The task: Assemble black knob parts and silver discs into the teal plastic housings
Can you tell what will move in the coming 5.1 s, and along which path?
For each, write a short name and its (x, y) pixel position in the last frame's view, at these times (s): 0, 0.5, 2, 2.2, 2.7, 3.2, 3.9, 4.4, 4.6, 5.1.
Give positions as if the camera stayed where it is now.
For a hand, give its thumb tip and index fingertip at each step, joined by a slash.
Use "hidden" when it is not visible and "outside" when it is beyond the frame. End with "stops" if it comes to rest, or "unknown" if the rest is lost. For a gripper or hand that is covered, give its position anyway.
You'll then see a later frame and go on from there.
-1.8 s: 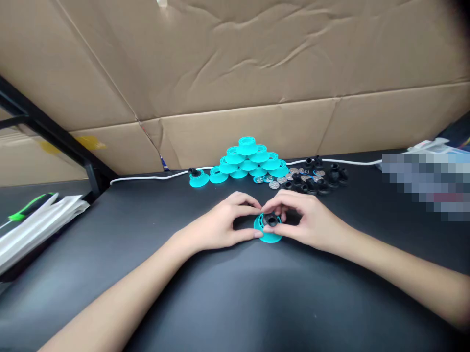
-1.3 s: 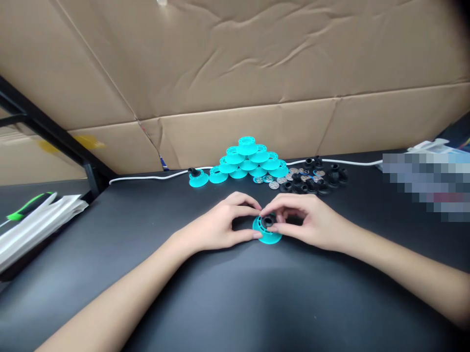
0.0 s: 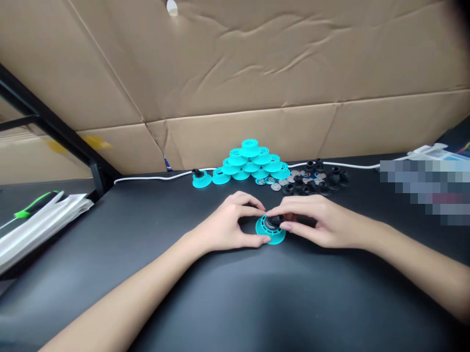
teal plastic housing: (270, 234) (271, 236) (274, 237) (274, 237) (278, 237) (278, 237) (277, 239) (278, 242) (278, 242) (261, 222)
black plastic knob: (273, 222) (269, 222) (276, 226) (275, 227) (279, 225) (284, 222) (280, 229) (278, 226) (279, 225) (259, 210)
left hand: (269, 244)/(274, 221) (270, 246)/(275, 224) (269, 248)/(275, 224) (270, 248)/(275, 225) (272, 248)/(278, 226) (272, 248)/(278, 226) (270, 248)/(276, 228) (272, 251)/(280, 228) (273, 252)/(280, 229) (256, 232)/(259, 206)
right hand: (283, 229)/(267, 221) (266, 230)/(271, 228) (284, 229)/(269, 223) (273, 234)/(275, 231) (265, 216)/(268, 222) (275, 230)/(283, 223) (286, 236)/(270, 232) (268, 234)/(284, 233) (268, 233)/(283, 233) (269, 228)/(264, 206)

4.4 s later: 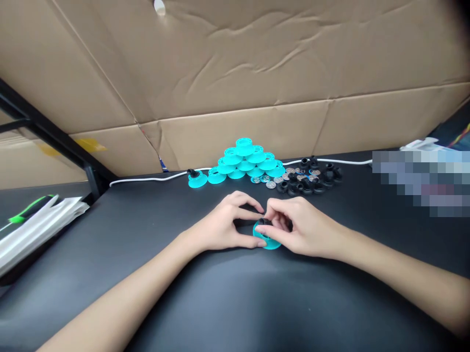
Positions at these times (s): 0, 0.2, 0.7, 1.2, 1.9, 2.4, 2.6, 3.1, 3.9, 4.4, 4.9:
teal plastic housing: (267, 239) (267, 238) (250, 219) (228, 199) (210, 197) (196, 196) stops
black plastic knob: (265, 223) (266, 222) (249, 208) (224, 194) hidden hidden hidden (195, 189) stops
teal plastic housing: (244, 147) (244, 147) (244, 147) (244, 147) (244, 147) (246, 145) (246, 148) (246, 201) (257, 222) stops
left hand: (264, 248)/(272, 225) (265, 248)/(272, 226) (249, 230)/(252, 204) (230, 205)/(232, 193) (227, 172)/(231, 154) (241, 152)/(248, 145) (246, 159)/(251, 146) (247, 208)/(253, 191) (258, 237)/(267, 208) (258, 236)/(268, 209) (256, 234)/(261, 209)
right hand: (260, 232)/(274, 230) (260, 230)/(274, 230) (260, 225)/(255, 204) (266, 222)/(265, 224) (266, 227)/(266, 229) (267, 228)/(268, 230) (267, 228)/(268, 231) (272, 208)/(270, 206) (271, 206)/(267, 189) (268, 207)/(266, 192) (274, 208)/(272, 203)

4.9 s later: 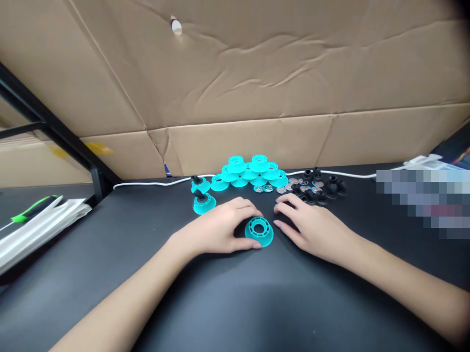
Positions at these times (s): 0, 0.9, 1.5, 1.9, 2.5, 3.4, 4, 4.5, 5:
perforated silver disc: (276, 200) (282, 211) (280, 209) (282, 216) (283, 215) (284, 212) (273, 216) (267, 227) (267, 230)
right hand: (279, 220)/(276, 214) (284, 214)/(278, 211) (284, 211)/(279, 210) (284, 218)/(280, 211) (289, 218)/(279, 221) (290, 212)/(284, 215) (280, 225)/(274, 220) (280, 231)/(266, 233) (279, 232)/(271, 237)

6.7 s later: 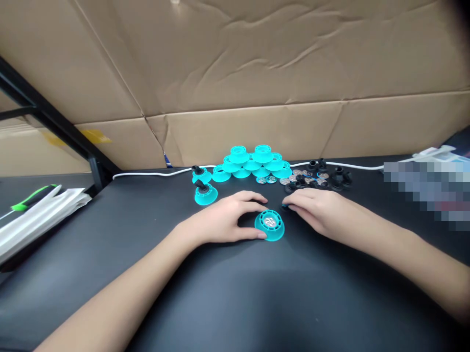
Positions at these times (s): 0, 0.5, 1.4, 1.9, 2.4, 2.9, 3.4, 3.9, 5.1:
small blue disc: (290, 209) (293, 207) (294, 207) (296, 211) (293, 218) (293, 223) (273, 216) stops
right hand: (295, 206)/(285, 209) (299, 202)/(289, 207) (290, 210)/(281, 210) (297, 212)/(288, 213) (294, 223)/(287, 219) (295, 226)/(293, 222) (283, 223)/(273, 223) (282, 233)/(271, 231) (289, 208)/(279, 207)

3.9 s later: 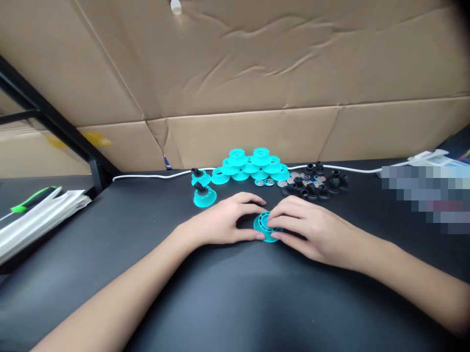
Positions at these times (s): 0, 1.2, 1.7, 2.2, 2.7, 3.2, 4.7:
thin black rubber ring: hidden (281, 208) (270, 217) (269, 221) (266, 219) (271, 220) (268, 218)
left hand: (264, 240)/(271, 217) (264, 239)/(272, 215) (263, 238)/(271, 215) (264, 239)/(272, 216) (262, 237)/(270, 213) (261, 235)/(259, 217) (264, 236)/(268, 214)
right hand: (279, 235)/(268, 232) (286, 210)/(276, 209) (281, 224)/(266, 227) (282, 232)/(268, 230) (278, 235)/(265, 230) (286, 217)/(271, 224) (278, 232)/(264, 222)

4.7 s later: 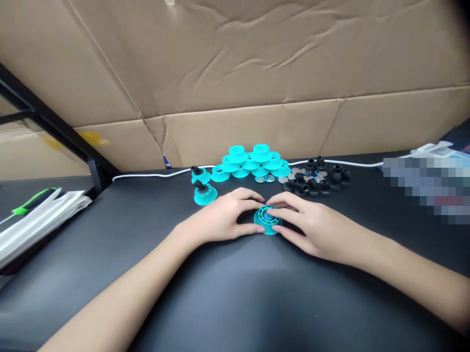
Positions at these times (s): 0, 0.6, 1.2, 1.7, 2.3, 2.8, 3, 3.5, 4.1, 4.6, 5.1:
black plastic knob: (300, 189) (300, 189) (296, 193) (290, 203) (275, 210) (272, 209) (272, 208) (271, 218) stops
right hand: (279, 228)/(265, 218) (278, 224)/(272, 217) (290, 199)/(287, 192) (291, 207)/(284, 205) (282, 217)/(270, 209) (280, 216)/(266, 203) (280, 215)/(266, 202) (280, 223)/(260, 213) (283, 225)/(258, 214) (279, 227)/(265, 218) (275, 231)/(270, 215)

